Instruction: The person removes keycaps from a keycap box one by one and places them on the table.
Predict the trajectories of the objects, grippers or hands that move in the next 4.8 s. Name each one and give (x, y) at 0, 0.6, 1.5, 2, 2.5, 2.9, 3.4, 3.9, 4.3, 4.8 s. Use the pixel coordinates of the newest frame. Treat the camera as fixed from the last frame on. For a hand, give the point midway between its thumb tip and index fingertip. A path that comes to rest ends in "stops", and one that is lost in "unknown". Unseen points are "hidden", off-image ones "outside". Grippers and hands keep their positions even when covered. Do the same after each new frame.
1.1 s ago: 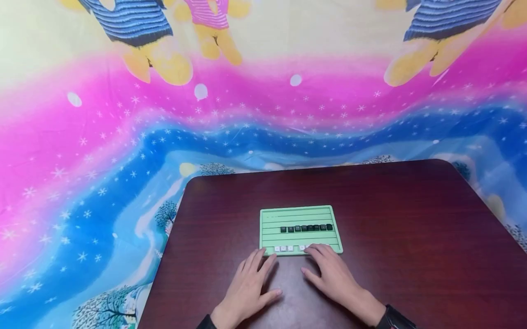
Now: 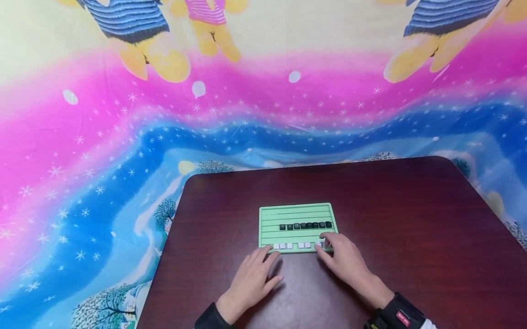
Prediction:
left hand: (284, 266) (290, 264) (298, 261) (299, 260) (305, 257) (315, 251) (322, 249) (330, 243) stops
right hand: (321, 243) (333, 238) (341, 233) stops

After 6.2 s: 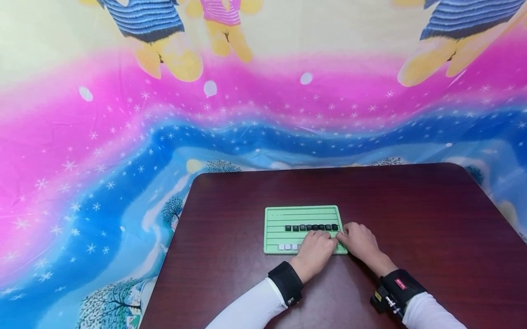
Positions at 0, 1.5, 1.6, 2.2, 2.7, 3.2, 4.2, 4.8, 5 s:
left hand: (335, 247) (341, 248) (342, 252) (350, 272) (350, 273) (348, 272) (348, 266) (339, 249) (336, 245)

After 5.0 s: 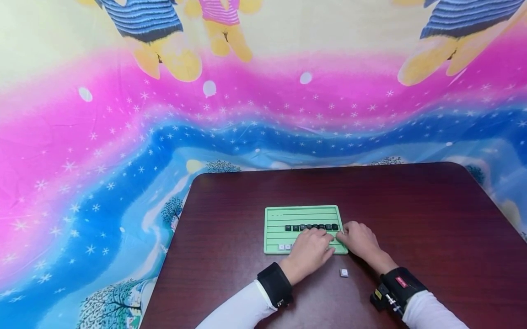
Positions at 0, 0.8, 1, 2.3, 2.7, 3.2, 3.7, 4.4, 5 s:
white keycap: (324, 246) (324, 246) (324, 246) hidden hidden hidden (328, 254) (333, 264) (337, 271)
left hand: (337, 245) (329, 245) (330, 246) (328, 246) (329, 246) (332, 251) (333, 254) (337, 263) (339, 272)

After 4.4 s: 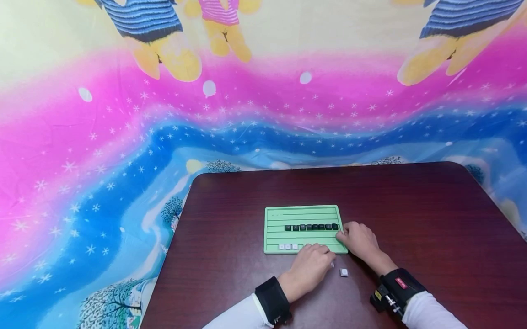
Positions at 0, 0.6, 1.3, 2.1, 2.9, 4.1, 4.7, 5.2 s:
white keycap: (333, 264) (337, 271) (338, 272) hidden (340, 272) stops
left hand: (337, 263) (339, 272) (342, 270) (344, 273) (343, 269) (336, 254) (330, 247) (324, 247)

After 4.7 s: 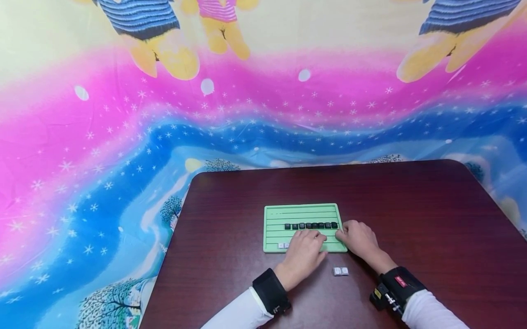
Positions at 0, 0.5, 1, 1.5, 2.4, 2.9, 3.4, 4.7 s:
left hand: (329, 246) (324, 245) (320, 246) (318, 247) (318, 248) (315, 248) (314, 247) (320, 245)

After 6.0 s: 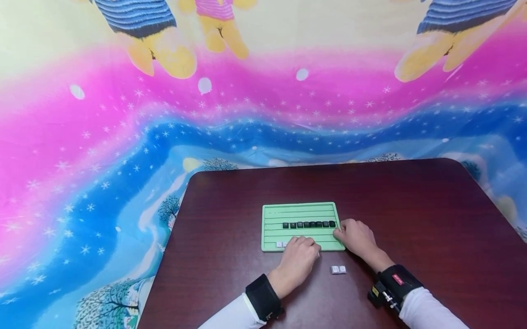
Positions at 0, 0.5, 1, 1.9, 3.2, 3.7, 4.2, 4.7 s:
white keycap: (319, 254) (324, 261) (327, 266) stops
left hand: (322, 254) (327, 260) (329, 267) (331, 271) (332, 271) (331, 269) (328, 262) (323, 257)

